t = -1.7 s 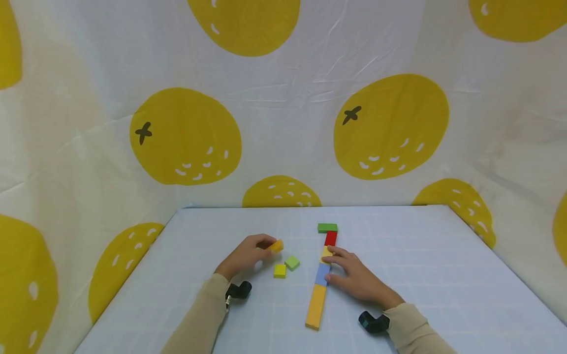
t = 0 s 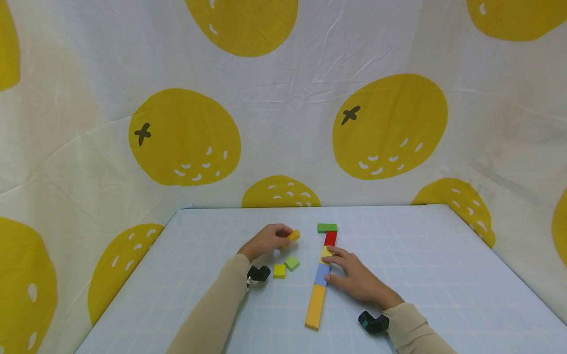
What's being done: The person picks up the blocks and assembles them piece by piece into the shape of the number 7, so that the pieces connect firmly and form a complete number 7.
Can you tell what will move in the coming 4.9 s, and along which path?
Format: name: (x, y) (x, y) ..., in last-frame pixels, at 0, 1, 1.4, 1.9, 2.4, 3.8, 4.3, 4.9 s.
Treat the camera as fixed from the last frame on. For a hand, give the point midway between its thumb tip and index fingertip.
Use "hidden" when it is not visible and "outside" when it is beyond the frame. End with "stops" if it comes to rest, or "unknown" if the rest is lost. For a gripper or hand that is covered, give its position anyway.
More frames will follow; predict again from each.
orange rectangular block: (292, 236) (298, 231) (301, 229) (302, 227) (306, 226) stops
left hand: (293, 241) (298, 237) (300, 234) (301, 231) (306, 230) (308, 229) (309, 229) (305, 226)

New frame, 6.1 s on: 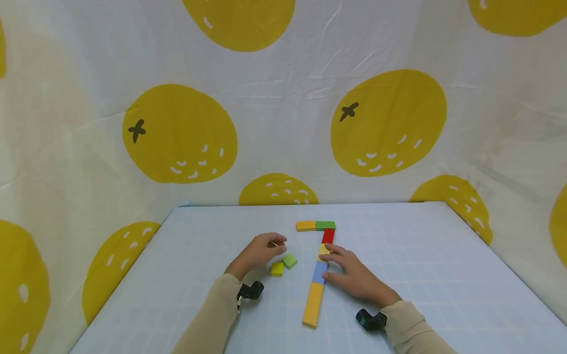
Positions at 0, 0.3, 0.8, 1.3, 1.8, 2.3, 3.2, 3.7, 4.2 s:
yellow square block: (277, 268) (277, 268) (277, 268) (277, 268) (278, 267) (277, 265) (275, 255) (275, 253) (276, 248)
left hand: (286, 247) (282, 254) (279, 261) (279, 268) (279, 270) (279, 267) (275, 255) (275, 253) (276, 249)

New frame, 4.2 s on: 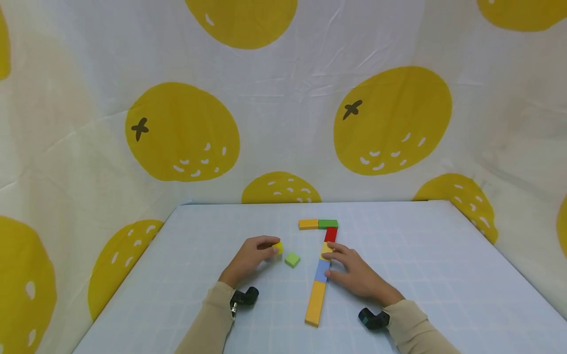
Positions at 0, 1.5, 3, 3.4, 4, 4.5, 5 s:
yellow square block: (278, 247) (288, 236) (293, 227) stops
left hand: (278, 248) (290, 237) (295, 229) stops

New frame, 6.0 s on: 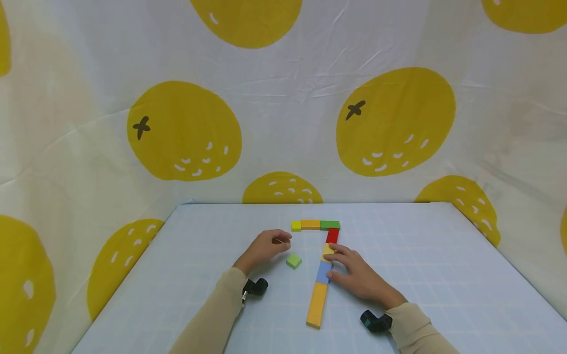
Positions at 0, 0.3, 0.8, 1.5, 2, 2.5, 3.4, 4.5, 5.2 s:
light green square block: (294, 261) (294, 261) (294, 261) (294, 261) (294, 260) (292, 255) (287, 239) (285, 234) (285, 229)
left hand: (290, 244) (291, 252) (293, 257) (298, 265) (297, 263) (295, 259) (289, 243) (287, 236) (286, 231)

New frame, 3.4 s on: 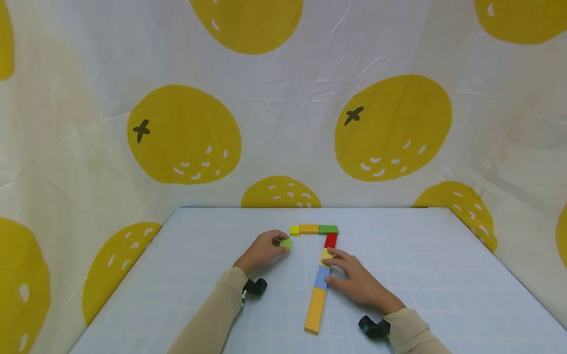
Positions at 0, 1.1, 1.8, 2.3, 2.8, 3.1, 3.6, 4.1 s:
light green square block: (285, 243) (284, 237) (284, 233) (284, 231) stops
left hand: (288, 247) (285, 240) (285, 235) (286, 234) (289, 233) stops

